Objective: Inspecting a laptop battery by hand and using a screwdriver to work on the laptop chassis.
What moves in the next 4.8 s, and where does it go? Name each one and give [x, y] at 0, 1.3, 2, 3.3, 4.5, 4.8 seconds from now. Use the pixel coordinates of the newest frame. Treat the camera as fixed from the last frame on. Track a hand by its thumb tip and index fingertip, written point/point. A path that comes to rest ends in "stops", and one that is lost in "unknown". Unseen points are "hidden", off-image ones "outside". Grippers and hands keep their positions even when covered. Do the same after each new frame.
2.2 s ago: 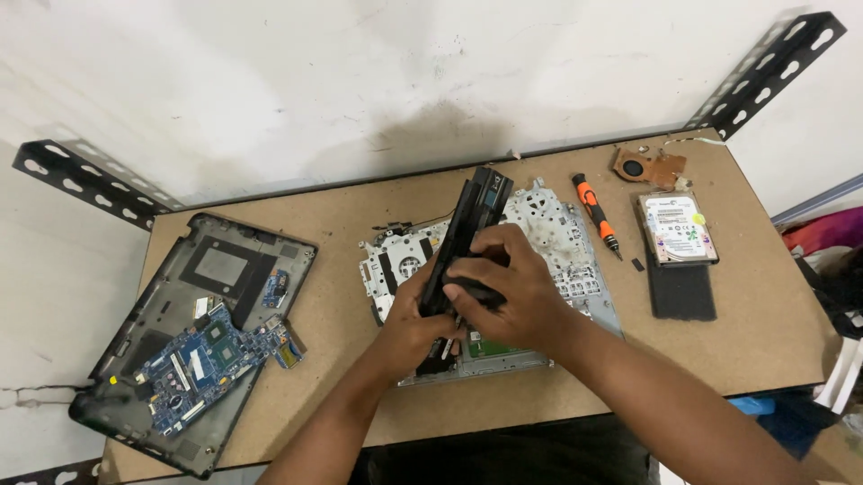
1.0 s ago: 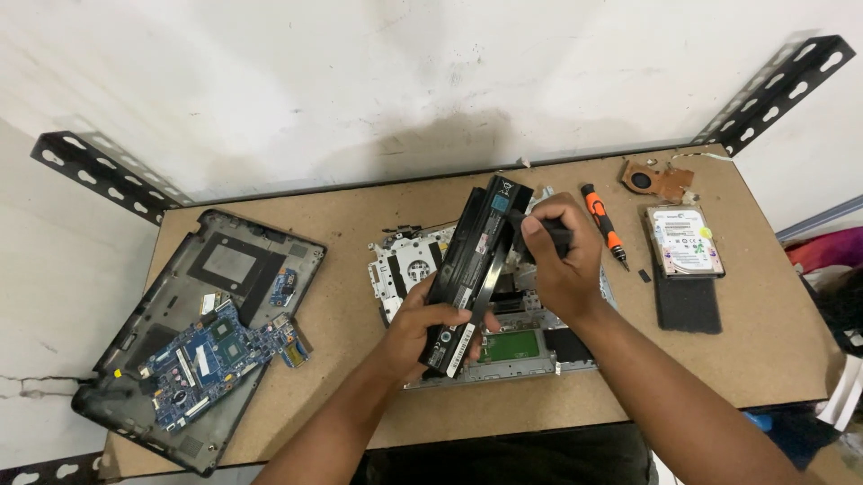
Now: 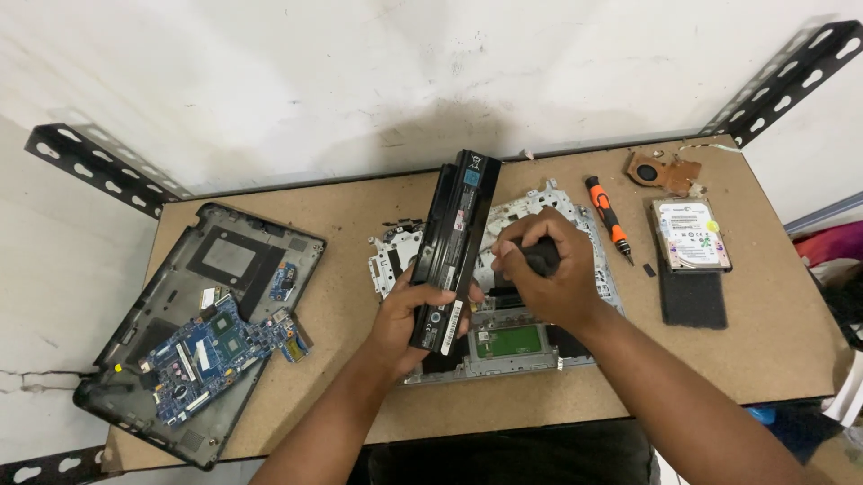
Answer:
black laptop battery: [454, 251] [444, 248] [452, 254] [467, 275] [435, 262] [429, 259]
small dark cleaning pad: [541, 257] [497, 311] [492, 288] [553, 214] [454, 348] [453, 363]
left hand: [452, 298]/[460, 272] [398, 235]/[453, 251] [407, 248]/[441, 245] [463, 293]/[475, 270] [428, 258]/[450, 260] [426, 252]/[436, 263]
right hand: [503, 241]/[527, 255] [454, 303]/[453, 302] [453, 298]/[452, 283] [529, 210]/[541, 199] [428, 362]/[428, 345] [432, 379]/[436, 359]

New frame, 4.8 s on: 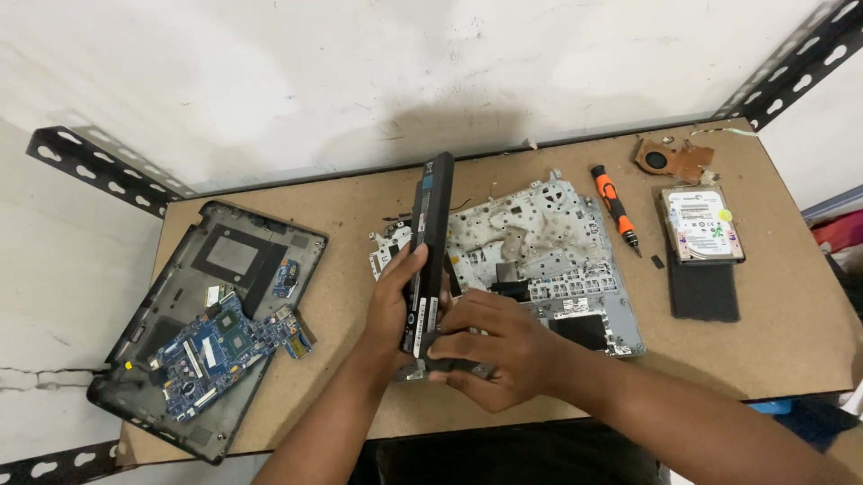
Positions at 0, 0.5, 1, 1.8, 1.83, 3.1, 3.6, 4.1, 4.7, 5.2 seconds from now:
black laptop battery: [429, 255] [447, 247] [475, 248] [472, 252] [474, 252] [475, 250] [466, 240] [468, 237] [459, 242] [470, 259]
small dark cleaning pad: [452, 361] [482, 309] [523, 229] [501, 235] [503, 234] [543, 232] [530, 226] [520, 230] [505, 247] [550, 240]
left hand: [425, 247]/[436, 258] [455, 267]/[452, 236] [455, 271]/[472, 245] [450, 269]/[476, 241] [451, 270]/[477, 243] [424, 247]/[485, 279] [410, 249]/[477, 270] [431, 267]/[471, 242] [436, 274]/[461, 230] [415, 262]/[484, 291]
right hand: [431, 378]/[434, 357] [450, 321]/[450, 291] [496, 231]/[511, 213] [482, 243]/[491, 229] [486, 239]/[495, 224] [516, 217]/[533, 213] [521, 219]/[530, 207] [517, 219]/[517, 208] [495, 229]/[484, 220] [534, 218]/[527, 214]

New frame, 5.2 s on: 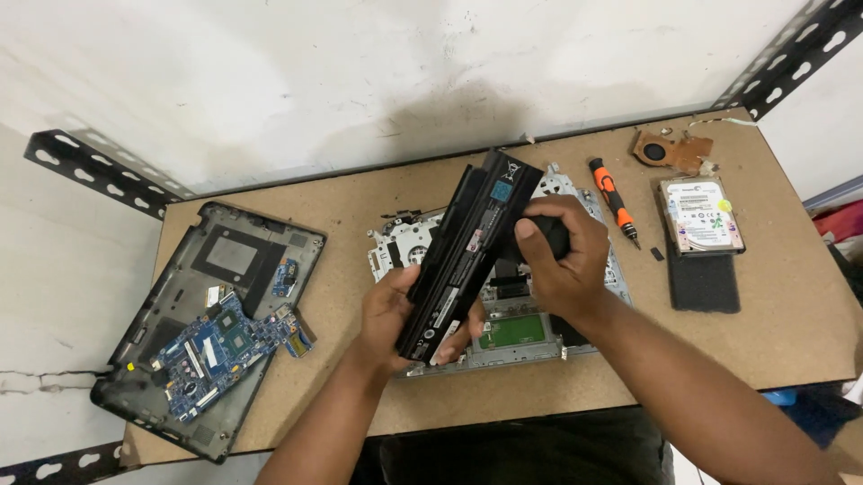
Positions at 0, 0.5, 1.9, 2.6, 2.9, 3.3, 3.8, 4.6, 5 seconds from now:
black laptop battery: [467, 256] [468, 260] [473, 230] [497, 222] [506, 213] [529, 215] [534, 225] [509, 227] [508, 231]
small dark cleaning pad: [546, 236] [546, 237] hidden hidden hidden [523, 187] [525, 192] [556, 225] [554, 241]
left hand: [411, 260]/[481, 288] [415, 264]/[486, 291] [478, 283]/[428, 221] [452, 277]/[438, 215] [430, 260]/[466, 238] [473, 310]/[482, 258] [487, 337]/[488, 264] [418, 254]/[468, 245] [431, 255]/[462, 291]
right hand: [530, 214]/[523, 210] [530, 215]/[525, 217] [514, 232]/[487, 196] [538, 189]/[520, 171] [554, 182]/[524, 173] [583, 161]/[531, 163] [595, 163]/[528, 168] [551, 205]/[543, 196] [569, 183]/[538, 189]

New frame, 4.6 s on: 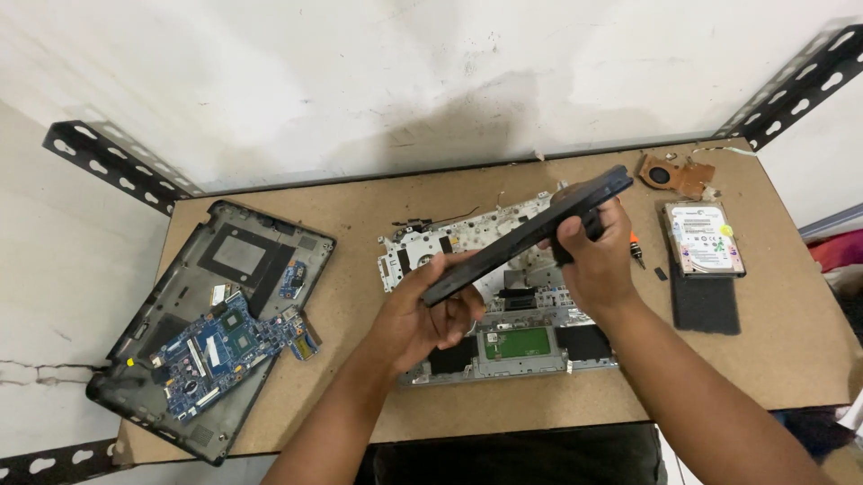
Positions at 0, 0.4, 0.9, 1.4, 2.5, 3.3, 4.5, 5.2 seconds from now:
black laptop battery: [526, 237] [526, 240] [525, 242] [480, 233] [474, 251] [475, 250] [487, 243] [491, 240]
small dark cleaning pad: [573, 237] [570, 253] [569, 255] [549, 263] [552, 280] [549, 280] [555, 270] [559, 268]
left hand: [436, 258]/[483, 253] [449, 260]/[476, 297] [448, 259]/[475, 299] [407, 248]/[413, 242] [407, 266]/[383, 234] [410, 267]/[388, 237] [449, 275]/[402, 234] [465, 280]/[411, 232]
right hand: [570, 217]/[559, 209] [588, 197]/[556, 201] [592, 204]/[555, 203] [553, 223]/[536, 220] [550, 239]/[538, 242] [549, 231]/[532, 243] [563, 222]/[549, 210] [562, 227]/[551, 216]

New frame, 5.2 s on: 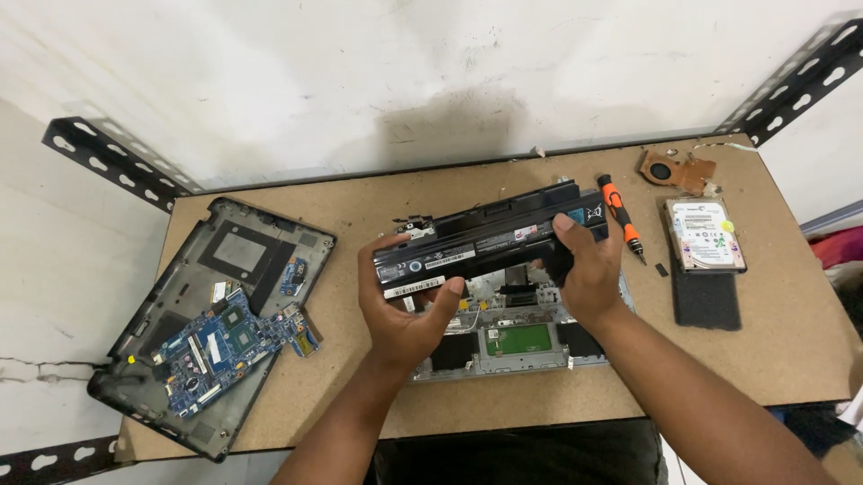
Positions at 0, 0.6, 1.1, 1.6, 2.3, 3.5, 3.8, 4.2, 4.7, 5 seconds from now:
black laptop battery: [491, 238] [511, 228] [511, 228] [508, 227] [528, 231] [483, 273] [459, 244] [480, 231] stops
small dark cleaning pad: [558, 265] [569, 255] [567, 253] [569, 251] [589, 223] [537, 253] [547, 235] [569, 196] stops
left hand: [464, 277]/[410, 230] [468, 269]/[427, 243] [465, 268]/[425, 240] [473, 270]/[424, 229] [502, 304]/[469, 266] [441, 254]/[437, 240] [416, 239]/[405, 231] [440, 258]/[421, 218] stops
right hand: [561, 225]/[550, 214] [572, 205]/[574, 199] [574, 211]/[589, 193] [567, 203]/[568, 198] [558, 194]/[597, 150] [511, 272]/[485, 226] [536, 269]/[499, 210] [543, 229]/[549, 180] [537, 227]/[550, 184] [536, 227]/[549, 184]

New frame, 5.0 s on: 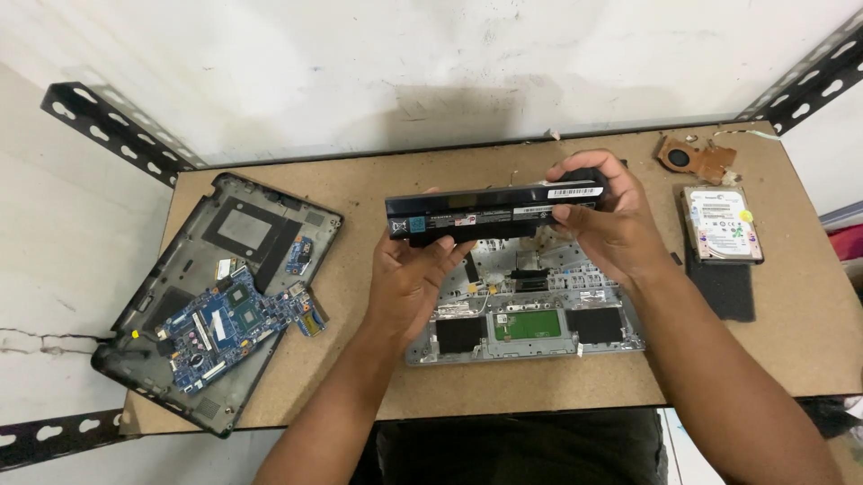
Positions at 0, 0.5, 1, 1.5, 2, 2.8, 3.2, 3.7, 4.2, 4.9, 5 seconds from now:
black laptop battery: [492, 213] [473, 226] [451, 222] [441, 211] [448, 224] [340, 188] [322, 176] [311, 125] [329, 154] [317, 172] [324, 173]
small dark cleaning pad: [584, 178] [565, 240] [544, 244] [560, 212] [511, 224] [525, 205] [528, 201] [530, 203] [403, 205] [360, 183] hidden
left hand: [451, 244]/[432, 193] [482, 267]/[433, 176] [428, 228]/[432, 218] [433, 226]/[435, 206] [464, 243]/[462, 234] [317, 199]/[341, 194] [295, 154]/[311, 168] [325, 142]/[315, 114] [322, 167]/[313, 146] [308, 184]/[298, 161] [314, 184]/[304, 165]
right hand: [554, 210]/[569, 166] [542, 215]/[541, 190] [536, 214]/[516, 204] [547, 201]/[542, 181] [511, 234]/[504, 207] [527, 207]/[516, 198] [532, 207]/[519, 196] [535, 211]/[525, 195] [407, 211]/[390, 200] [350, 179]/[357, 186] [368, 164]/[373, 171]

